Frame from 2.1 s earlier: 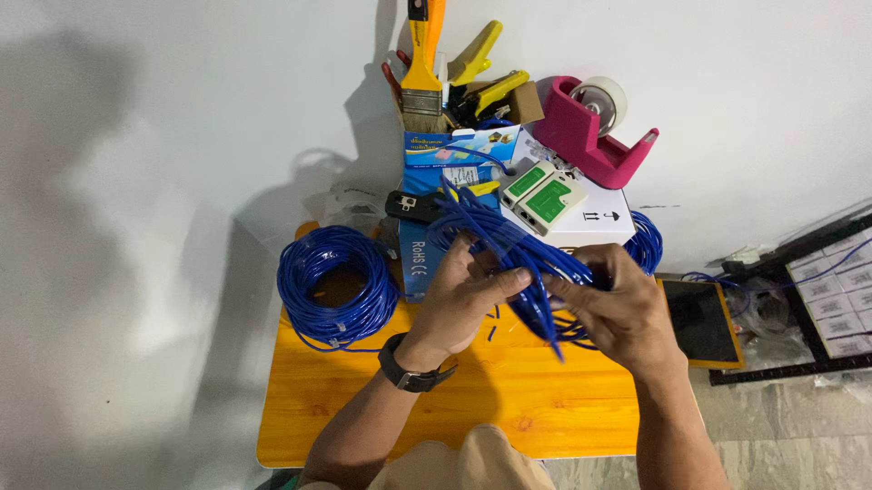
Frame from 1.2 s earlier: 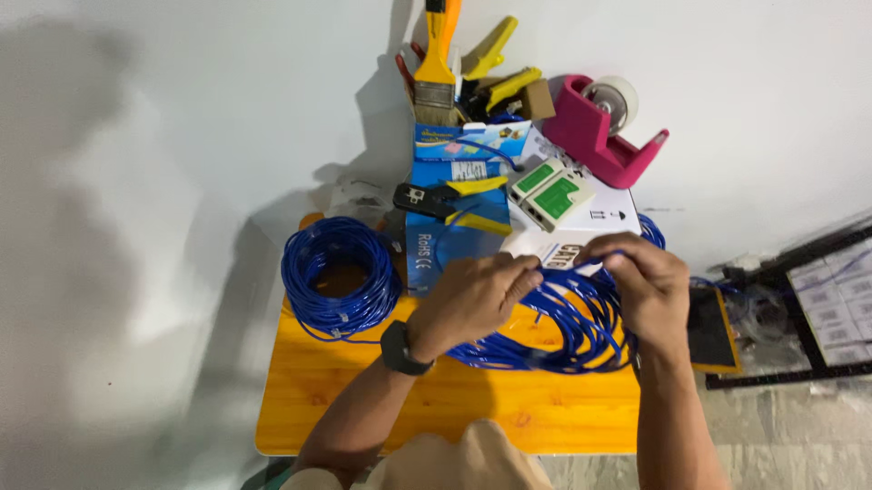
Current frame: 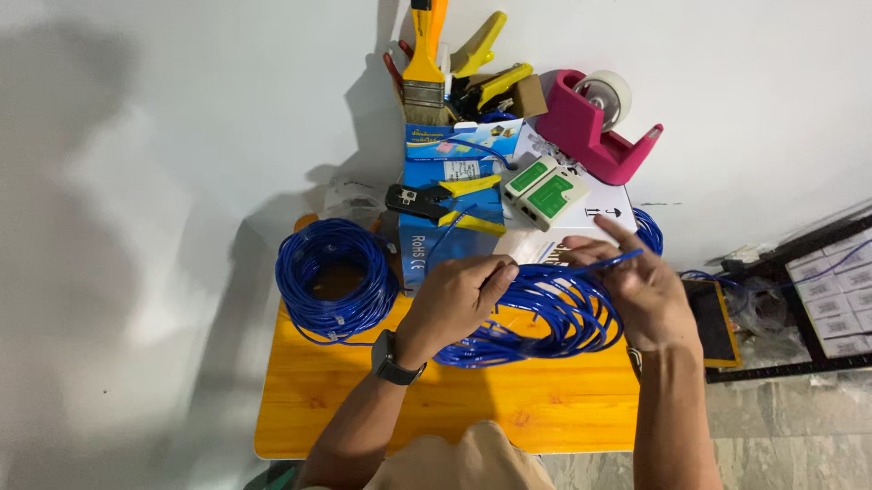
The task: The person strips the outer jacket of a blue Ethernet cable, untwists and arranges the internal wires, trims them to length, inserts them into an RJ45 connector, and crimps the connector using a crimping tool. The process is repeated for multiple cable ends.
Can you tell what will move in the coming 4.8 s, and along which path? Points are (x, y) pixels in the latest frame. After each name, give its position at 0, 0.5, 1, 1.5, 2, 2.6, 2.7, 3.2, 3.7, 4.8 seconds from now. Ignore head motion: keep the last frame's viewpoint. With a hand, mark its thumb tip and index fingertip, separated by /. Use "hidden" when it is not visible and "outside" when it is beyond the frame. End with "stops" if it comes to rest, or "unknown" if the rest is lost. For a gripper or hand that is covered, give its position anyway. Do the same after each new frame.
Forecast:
small bundle of blue Ethernet cable: (538, 306) (539, 376) (530, 375) (540, 378) (532, 409) (481, 307) (507, 348) (462, 342) (451, 320) (446, 353)
black crimping tool with yellow handles: (436, 204) (436, 204) (436, 204) (436, 204) (436, 204) (436, 204) (436, 204) (436, 204) (439, 203) (473, 246)
left hand: (514, 273)/(513, 271) (560, 365)/(520, 354) (542, 353)/(516, 342) (529, 370)/(518, 342) (545, 385)/(519, 374) (545, 388)/(534, 369) (520, 338)/(509, 336) (458, 264)/(465, 257) (453, 270)/(457, 253) (461, 266)/(463, 249)
right hand: (624, 277)/(597, 221) (528, 300)/(531, 307) (556, 288)/(554, 322) (554, 256)/(538, 295) (534, 242)/(522, 241) (511, 252)/(508, 271) (510, 257)/(506, 273) (485, 228)/(483, 191) (470, 236)/(457, 182) (493, 310)/(485, 254)

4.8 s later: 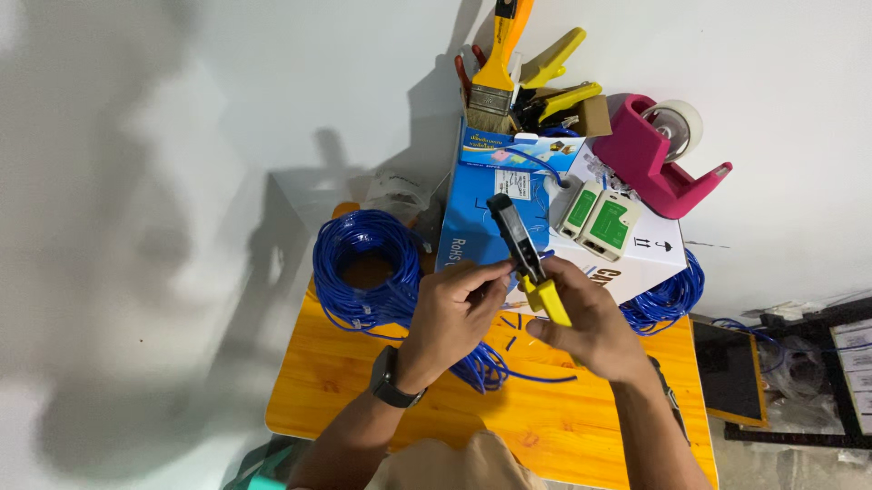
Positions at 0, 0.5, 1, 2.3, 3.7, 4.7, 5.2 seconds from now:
small bundle of blue Ethernet cable: (477, 365) (502, 368) (500, 366) (505, 368) (506, 370) (419, 400) (413, 383)
black crimping tool with yellow handles: (529, 265) (531, 282) (525, 289) (524, 292) (530, 295) (504, 284) (480, 214)
left hand: (504, 280)/(510, 263) (505, 290)/(510, 280) (508, 295)/(513, 290) (508, 297)/(513, 294) (505, 293)/(505, 289) (484, 293)/(487, 296) (468, 276)/(470, 259)
right hand: (528, 329)/(528, 271) (533, 344)/(544, 278) (533, 341)/(546, 285) (537, 349)/(543, 285) (557, 337)/(559, 287) (538, 325)/(525, 259) (497, 256)/(495, 205)

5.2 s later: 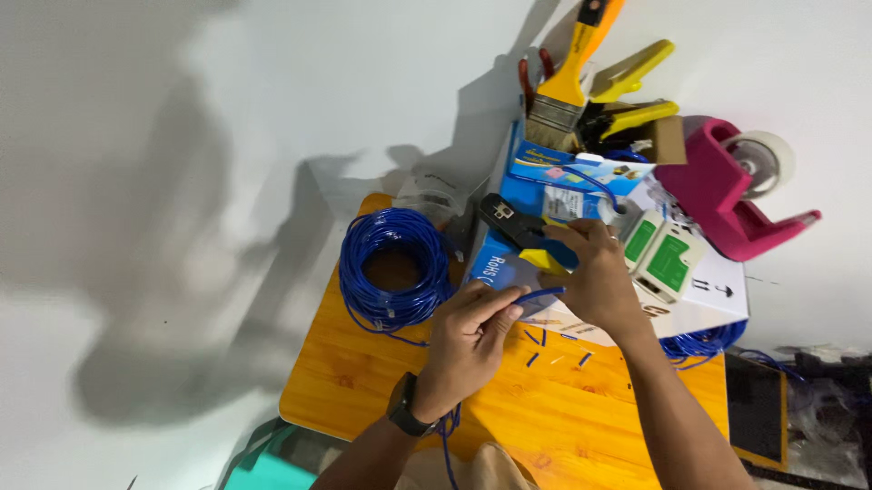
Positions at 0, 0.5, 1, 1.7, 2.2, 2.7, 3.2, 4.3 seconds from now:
small bundle of blue Ethernet cable: (450, 418) (451, 414) (480, 438) (503, 478) (569, 477) outside (674, 485) (486, 452)
left hand: (518, 308)/(523, 290) (519, 299)/(518, 288) (560, 339)/(574, 338) (600, 359)/(604, 358) (628, 346)/(633, 344) (687, 378)/(689, 387) (711, 376)/(681, 377) (549, 331)/(570, 310)
right hand: (541, 280)/(547, 226) (544, 264)/(550, 225) (605, 331)/(600, 330) (616, 347)/(622, 337) (639, 372)/(655, 365) (727, 346)/(690, 347) (704, 333)/(687, 358) (608, 294)/(610, 291)

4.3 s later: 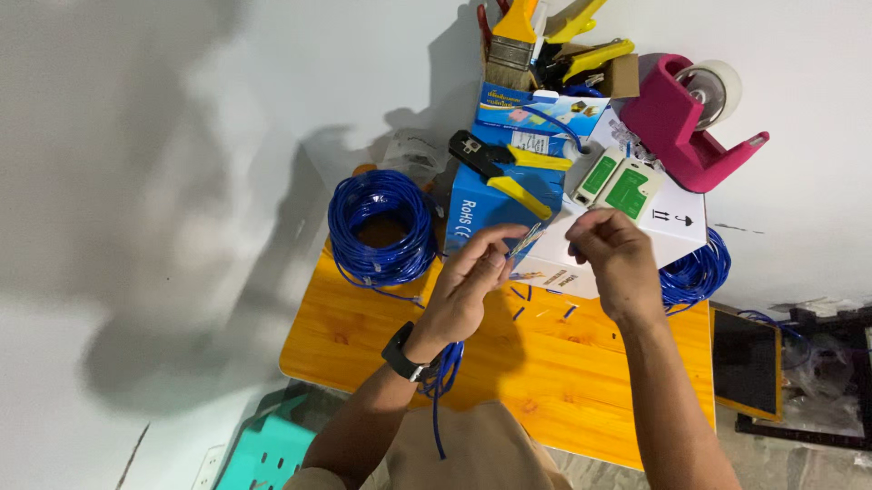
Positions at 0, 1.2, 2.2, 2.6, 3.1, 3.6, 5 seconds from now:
small bundle of blue Ethernet cable: (443, 369) (476, 370) (503, 347) (523, 349) (500, 355) (507, 354) (517, 359)
left hand: (500, 255)/(522, 237) (508, 299)/(508, 294) (528, 251)/(528, 246) (529, 265)/(530, 268) (531, 268)/(532, 271) (536, 268)/(537, 275) (533, 270)/(540, 277)
right hand: (572, 232)/(575, 229) (542, 278)/(538, 279) (560, 290)/(561, 280) (606, 270)/(597, 242) (596, 291)/(580, 251) (591, 284)/(583, 242) (577, 265)/(578, 260)

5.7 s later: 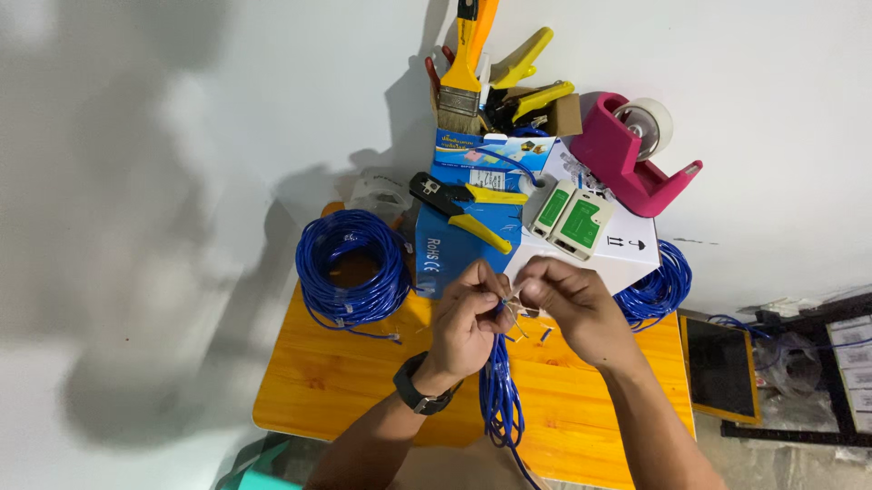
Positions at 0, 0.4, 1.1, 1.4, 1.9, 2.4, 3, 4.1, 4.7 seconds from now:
small bundle of blue Ethernet cable: (500, 385) (485, 389) (491, 390) (493, 378) (422, 364) (388, 369) (395, 392) (453, 402) (442, 397)
black crimping tool with yellow handles: (459, 203) (459, 203) (459, 203) (459, 203) (456, 203) (464, 200) (415, 294) (485, 303) (481, 285)
left hand: (486, 294)/(491, 298) (493, 294)/(495, 299) (513, 298)/(526, 302) (503, 306)/(508, 290) (419, 284)/(432, 287) (393, 268)/(407, 271) (439, 295)/(451, 282) (478, 320)/(494, 302) (474, 297)/(487, 304)
right hand: (526, 285)/(524, 293) (529, 303)/(531, 296) (529, 294)/(530, 292) (521, 284)/(521, 280) (461, 242)/(477, 178) (470, 241)/(485, 180) (457, 329)/(435, 240) (523, 348)/(513, 258) (510, 325)/(509, 247)

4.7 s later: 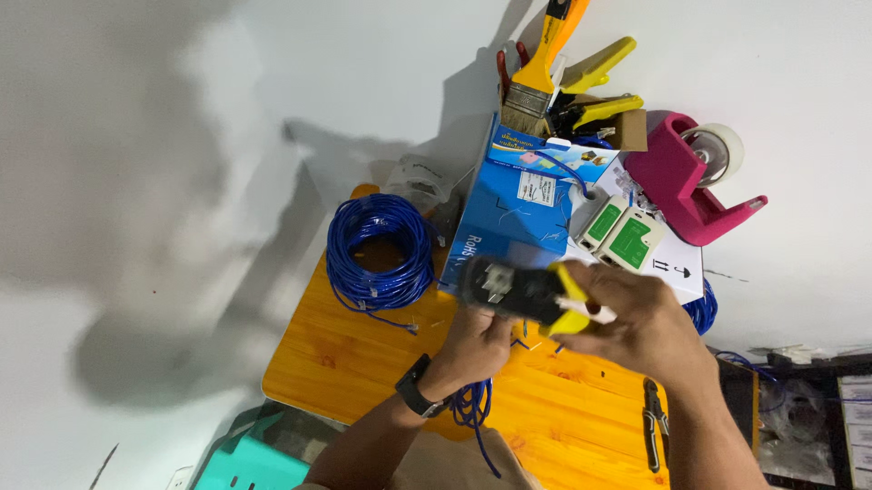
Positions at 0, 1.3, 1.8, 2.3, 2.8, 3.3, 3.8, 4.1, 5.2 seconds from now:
small bundle of blue Ethernet cable: (471, 400) (437, 362) (497, 396) (542, 411) (549, 415) (557, 415) (532, 396) (523, 403) (524, 386)
black crimping tool with yellow handles: (534, 295) (515, 203) stops
left hand: (518, 304)/(529, 314) (474, 285)/(483, 284) (542, 332)/(542, 323) (583, 344)/(578, 333) (568, 338)/(573, 322) (565, 330)/(568, 332) (545, 331)/(550, 327) (536, 321)/(542, 323) (539, 318)/(543, 318)
right hand: (557, 341)/(569, 261) (519, 260)/(518, 253) (569, 315)/(559, 315) (606, 325)/(596, 324) (594, 346)/(598, 342) (612, 328)/(621, 319) (579, 320)/(574, 307) (566, 340)/(578, 340) (579, 308)/(568, 302)

